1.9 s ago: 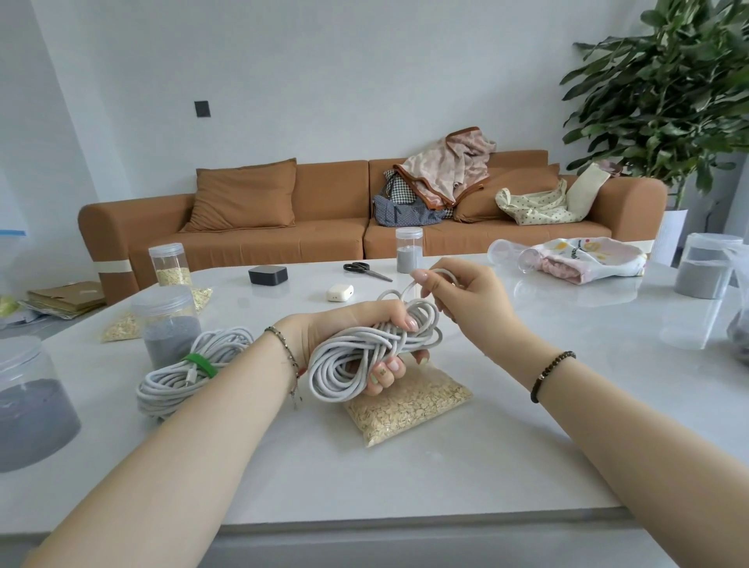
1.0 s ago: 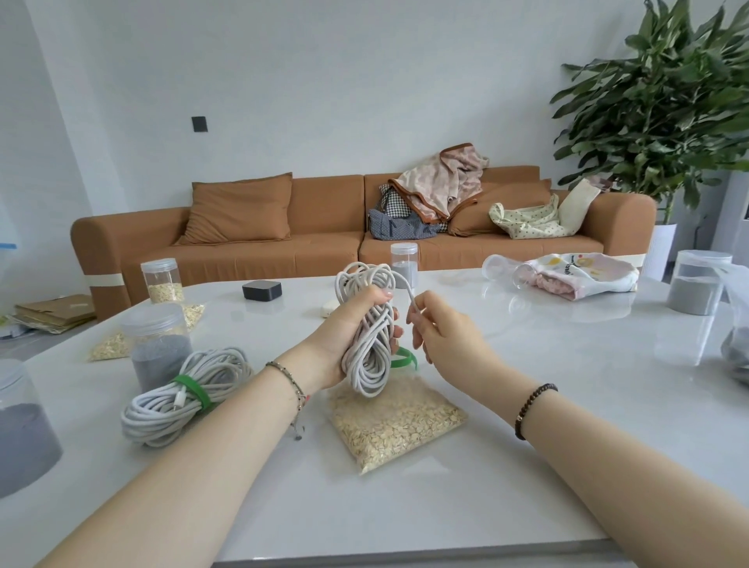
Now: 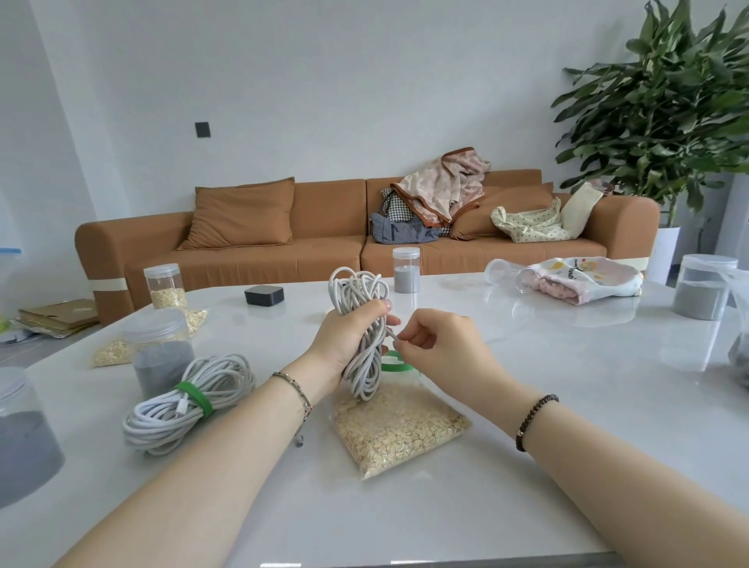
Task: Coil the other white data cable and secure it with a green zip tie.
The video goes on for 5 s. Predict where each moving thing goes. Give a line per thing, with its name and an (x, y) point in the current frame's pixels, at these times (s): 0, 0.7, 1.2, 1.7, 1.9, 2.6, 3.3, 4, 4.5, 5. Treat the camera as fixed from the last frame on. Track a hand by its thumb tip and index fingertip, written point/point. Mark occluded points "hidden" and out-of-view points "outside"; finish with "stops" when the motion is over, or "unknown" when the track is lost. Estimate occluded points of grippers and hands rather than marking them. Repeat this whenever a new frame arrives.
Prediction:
coiled white data cable: (363, 331) (381, 324) (411, 332) (418, 329) (421, 328) (438, 345) (453, 347) (452, 344) (431, 314) (344, 279)
left hand: (388, 304)/(395, 320) (405, 332)/(403, 312) (431, 335)/(444, 330) (444, 363)/(433, 349) (452, 384)/(438, 362) (447, 384)/(430, 374) (474, 379)/(475, 380) (463, 389)/(467, 374) (437, 366)/(430, 351) (370, 309)/(365, 304)
right hand: (400, 344)/(406, 348) (388, 325)/(411, 256) (382, 335)/(392, 279) (398, 314)/(408, 314) (401, 313)/(433, 323) (445, 286)/(456, 312) (434, 267)/(458, 289) (440, 274)/(454, 303) (451, 255)/(449, 245) (441, 358)/(400, 355)

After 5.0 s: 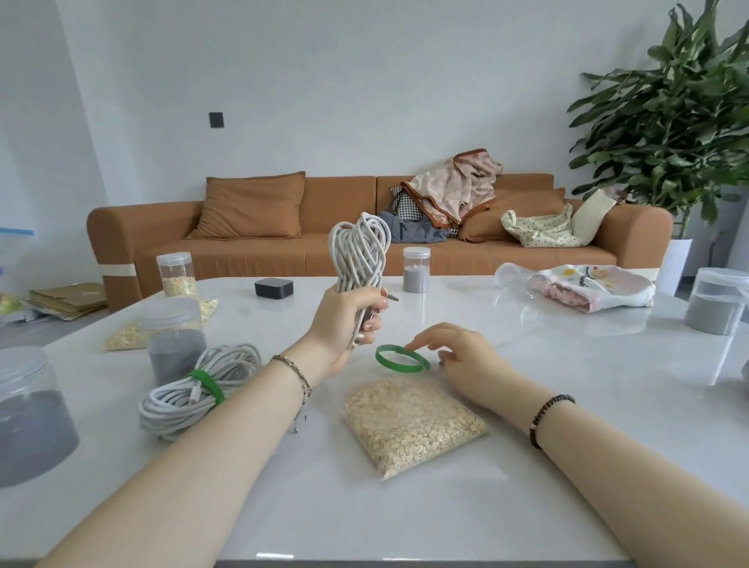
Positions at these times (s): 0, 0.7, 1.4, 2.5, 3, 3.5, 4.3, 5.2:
coiled white data cable: (359, 275) (380, 296) (398, 293) (375, 292) (397, 308) (407, 308) (406, 293) (408, 296)
green cable tie: (401, 358) (434, 321) (428, 335) (415, 353) (438, 353) (449, 355) (438, 308) (381, 295)
left hand: (384, 306)/(379, 302) (408, 325)/(397, 323) (421, 333)/(405, 326) (409, 313)/(401, 318) (408, 343)/(404, 331) (425, 292)/(432, 324) (407, 272)/(420, 304) (419, 284)/(424, 310)
right hand: (451, 358)/(410, 353) (429, 324)/(430, 330) (427, 324)/(430, 336) (419, 319)/(414, 338) (421, 318)/(417, 313) (424, 311)/(441, 305) (436, 302)/(435, 310) (458, 297)/(458, 288)

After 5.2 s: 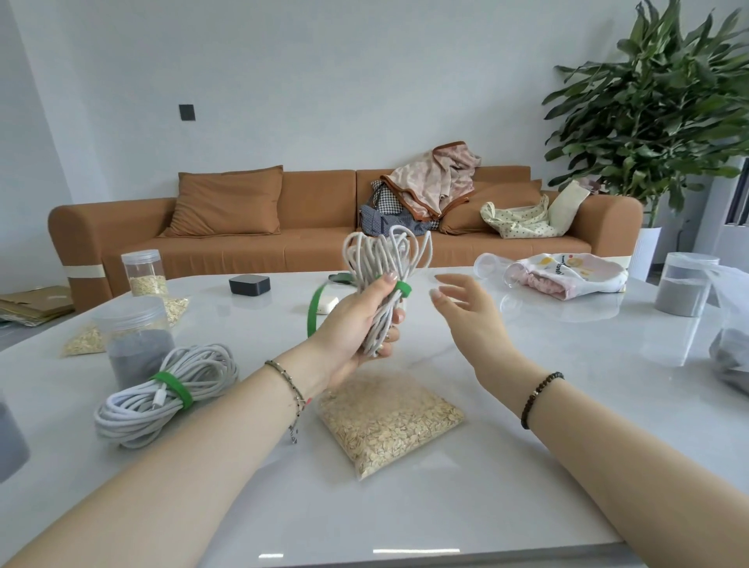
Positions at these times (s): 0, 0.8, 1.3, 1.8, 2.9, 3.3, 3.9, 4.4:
coiled white data cable: (384, 287) (387, 292) (377, 288) (362, 289) (390, 297) (391, 297) (389, 289) (400, 284)
green cable tie: (351, 285) (371, 307) (377, 322) (383, 313) (391, 296) (388, 297) (404, 290) (410, 281)
left hand: (395, 274)/(401, 300) (380, 302)/(361, 287) (368, 295)/(343, 288) (363, 301)/(340, 308) (398, 301)/(410, 312) (412, 303)/(408, 305) (401, 276)/(401, 277) (396, 271)/(415, 280)
right hand: (436, 287)/(435, 278) (390, 295)/(383, 312) (378, 335)/(382, 328) (402, 327)/(403, 330) (411, 297)/(421, 312) (409, 299)/(422, 316) (415, 288)/(415, 293) (422, 283)/(414, 281)

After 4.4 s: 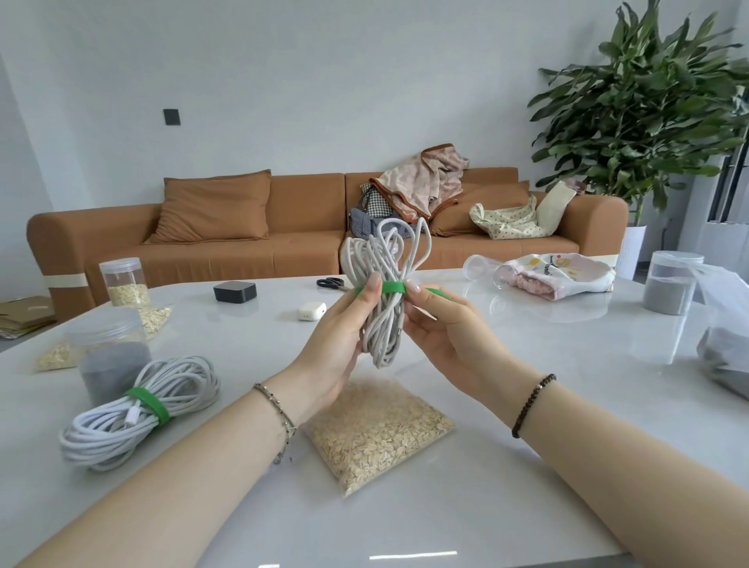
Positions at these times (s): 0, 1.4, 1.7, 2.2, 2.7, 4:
green cable tie: (394, 287) (400, 300) (403, 303) (385, 301) (368, 302) (384, 290)
left hand: (379, 277)/(400, 285) (384, 272)/(393, 288) (388, 291)/(399, 297) (379, 296)/(391, 297) (387, 291)/(379, 287) (385, 293)/(380, 290)
right hand: (407, 288)/(399, 287) (398, 301)/(400, 309) (398, 306)/(406, 312) (401, 300)/(404, 305) (397, 293)/(401, 305) (393, 300)/(383, 303)

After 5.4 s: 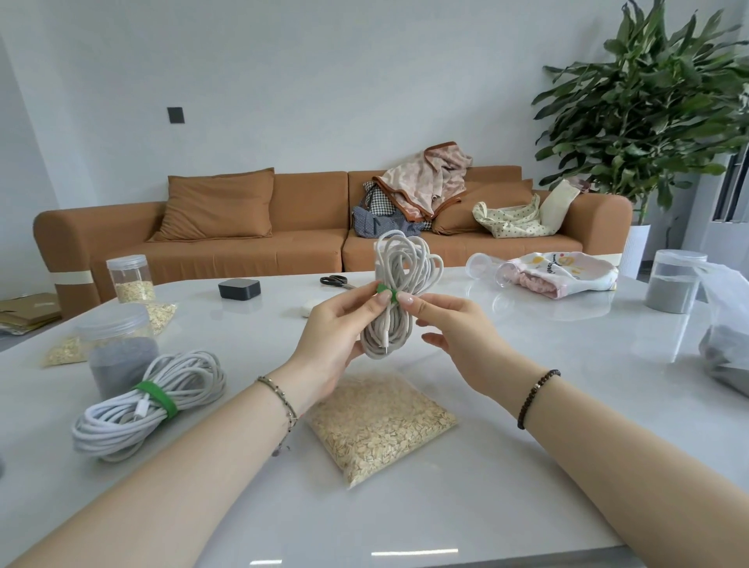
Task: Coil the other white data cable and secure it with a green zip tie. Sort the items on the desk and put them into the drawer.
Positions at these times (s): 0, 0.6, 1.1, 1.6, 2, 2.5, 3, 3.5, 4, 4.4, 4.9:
coiled white data cable: (396, 293) (393, 306) (393, 304) (397, 311) (394, 298) (394, 302) (398, 298) (372, 288) (268, 321) (267, 340) (265, 348)
green cable tie: (390, 293) (383, 305) (386, 305) (395, 309) (397, 295) (392, 301) (393, 294) (370, 286) (266, 324) hidden hidden
left hand: (386, 293)/(391, 284) (379, 300)/(377, 298) (382, 296)/(367, 276) (381, 295)/(379, 279) (384, 289)/(377, 285) (390, 294)/(384, 276) (385, 288)/(388, 281) (378, 287)/(385, 297) (283, 304)/(277, 313) (269, 376)/(286, 345) (282, 376)/(312, 363)
right hand: (401, 296)/(396, 308) (391, 306)/(385, 318) (393, 303)/(386, 313) (380, 307)/(382, 326) (406, 287)/(383, 307) (399, 304)/(397, 313) (395, 301)/(402, 300) (398, 295)/(388, 291) (287, 352)/(280, 328) (321, 376)/(290, 371) (363, 365)/(323, 368)

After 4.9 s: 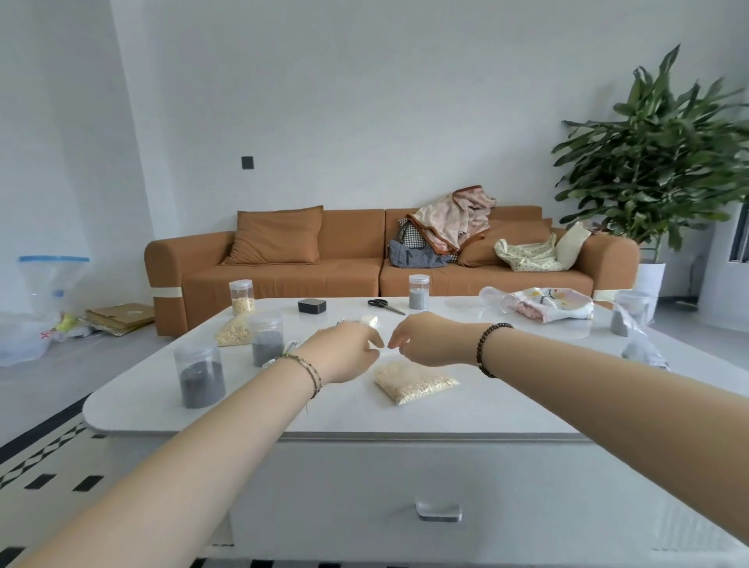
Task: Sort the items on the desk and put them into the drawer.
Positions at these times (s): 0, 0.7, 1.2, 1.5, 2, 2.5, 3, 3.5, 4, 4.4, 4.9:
white table drawer: (438, 500) (438, 500) (441, 499) (447, 530) (444, 543) outside outside stops
clear zip bag of oats: (413, 381) (413, 381) (413, 381) (413, 381) (413, 381) (413, 381) (413, 381) (417, 382) (418, 397) (418, 393) (412, 348)
left hand: (375, 345)/(384, 343) (452, 476)/(460, 484) (427, 521)/(436, 523) (449, 524)/(442, 546) (447, 496)/(438, 485) (467, 532)/(416, 561) (455, 523)/(435, 544) (397, 402)/(396, 392) (382, 385)/(386, 378) (399, 361)/(397, 363) (393, 322)/(401, 323)
right hand: (411, 342)/(390, 345) (483, 489)/(448, 478) (490, 533)/(440, 519) (480, 526)/(466, 537) (476, 500)/(473, 492) outside (474, 563)/outside (437, 393)/(424, 377) (432, 375)/(432, 384) (431, 356)/(429, 359) (435, 329)/(433, 328)

